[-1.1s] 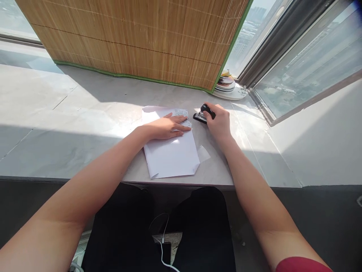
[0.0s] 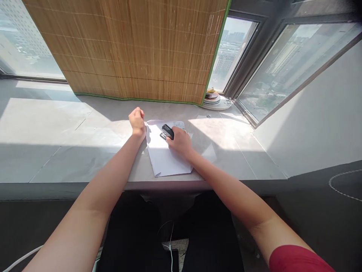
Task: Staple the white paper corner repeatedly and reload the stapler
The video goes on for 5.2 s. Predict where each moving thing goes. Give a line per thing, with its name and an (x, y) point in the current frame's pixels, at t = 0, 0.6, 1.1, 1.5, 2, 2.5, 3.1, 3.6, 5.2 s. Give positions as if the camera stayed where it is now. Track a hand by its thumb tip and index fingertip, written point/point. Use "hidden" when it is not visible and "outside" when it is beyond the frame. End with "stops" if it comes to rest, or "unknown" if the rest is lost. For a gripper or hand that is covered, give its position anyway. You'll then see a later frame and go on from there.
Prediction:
black stapler with orange button: (167, 133) (172, 137) (186, 134) (214, 136) (214, 137) (213, 136) (214, 138) (214, 137) hidden
white paper sheets: (169, 150) (169, 150) (185, 147) (211, 146) (211, 146) (211, 146) (211, 146) (211, 146) hidden
right hand: (167, 136)/(170, 137) (198, 126)/(199, 136) (189, 141)/(187, 132) (220, 132)/(219, 130) (227, 130)/(223, 136) stops

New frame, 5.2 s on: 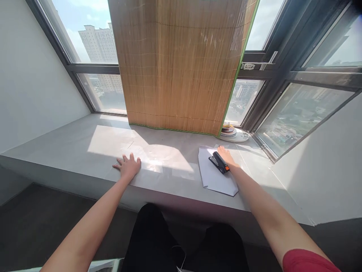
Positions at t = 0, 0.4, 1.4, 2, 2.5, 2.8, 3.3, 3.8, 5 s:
black stapler with orange button: hidden (172, 159) (163, 159) (163, 159) (162, 157) (179, 159) (199, 163) (199, 164) (198, 167)
white paper sheets: hidden (169, 168) (160, 168) (160, 168) (161, 167) (178, 168) (196, 172) stops
left hand: (137, 158)/(131, 155) (138, 157)/(131, 155) (137, 158)/(131, 155) (137, 157)/(132, 155) (137, 157)/(132, 155) (137, 157)/(131, 155) (137, 157)/(132, 156) (183, 172)/(185, 166) (186, 177)/(183, 164)

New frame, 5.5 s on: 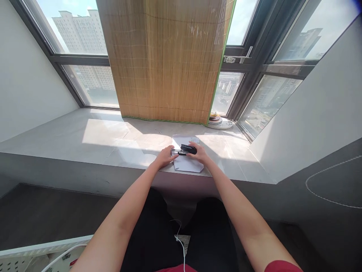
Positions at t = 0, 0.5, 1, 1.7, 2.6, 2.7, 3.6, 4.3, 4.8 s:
black stapler with orange button: (187, 150) (177, 148) (190, 149) (186, 149) (190, 151) stops
small strip of staples: hidden hidden hidden hidden (211, 134) (215, 136) (165, 137) (171, 148) (174, 144)
left hand: (177, 155)/(175, 149) (165, 140)/(174, 139) (158, 144)/(157, 150) (171, 137)/(175, 138) (159, 149)/(154, 146) (159, 149)/(155, 146) (164, 139)/(164, 140) (168, 147)/(170, 147) (172, 146)/(175, 145)
right hand: (188, 154)/(188, 145) (182, 151)/(175, 151) (188, 150)/(190, 147) (185, 146)/(183, 145) (213, 136)/(212, 136) (215, 138)/(213, 138) (209, 149)/(209, 150) (205, 148)/(204, 148) (191, 157)/(191, 149)

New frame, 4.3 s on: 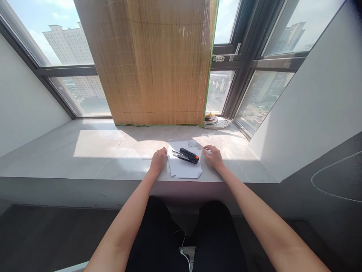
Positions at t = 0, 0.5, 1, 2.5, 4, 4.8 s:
black stapler with orange button: (187, 156) (187, 155) (188, 158) (188, 158) (209, 147) (204, 146)
small strip of staples: (167, 154) (170, 150) (174, 156) hidden hidden hidden
left hand: (164, 153)/(166, 154) (169, 152)/(171, 151) (173, 154)/(174, 156) (175, 158)/(177, 156) (179, 143)/(180, 142) (182, 142)/(183, 140)
right hand: (203, 152)/(202, 151) (189, 162)/(189, 153) (191, 163)/(190, 156) (192, 163)/(191, 156) (210, 150)/(212, 146) (204, 147)/(201, 142)

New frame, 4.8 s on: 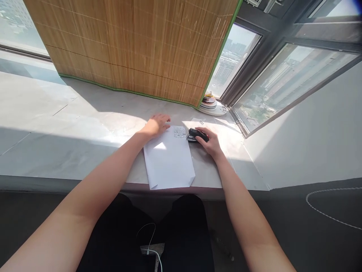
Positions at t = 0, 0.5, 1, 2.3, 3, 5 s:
black stapler with orange button: (197, 135) (196, 136) (195, 135) (191, 136) (203, 129) (174, 142)
left hand: (168, 124)/(170, 123) (181, 149)/(186, 143) (180, 149)/(186, 143) (181, 149)/(189, 145) (182, 141)/(189, 132) (136, 102)/(140, 114)
right hand: (197, 137)/(195, 129) (196, 136)/(191, 128) (196, 136)/(190, 130) (195, 137)/(187, 131) (205, 133)/(204, 122) unknown

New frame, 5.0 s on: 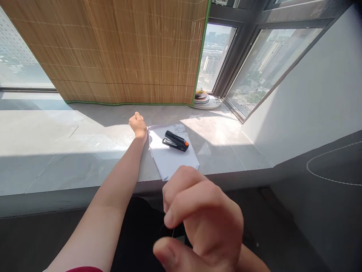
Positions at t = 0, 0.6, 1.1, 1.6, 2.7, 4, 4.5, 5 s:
black stapler with orange button: (176, 141) (175, 141) (195, 140) (203, 140) (147, 148) (174, 140) (185, 133) (183, 136)
white paper sheets: (173, 152) (173, 152) (194, 151) (200, 150) (147, 162) (172, 152) (180, 146) (180, 146)
left hand: (136, 112)/(141, 122) (137, 111)/(141, 122) (138, 112)/(142, 122) (138, 113)/(142, 122) (99, 116)/(101, 126) (133, 105)/(130, 119) (173, 137)/(174, 136) (168, 133)/(174, 134)

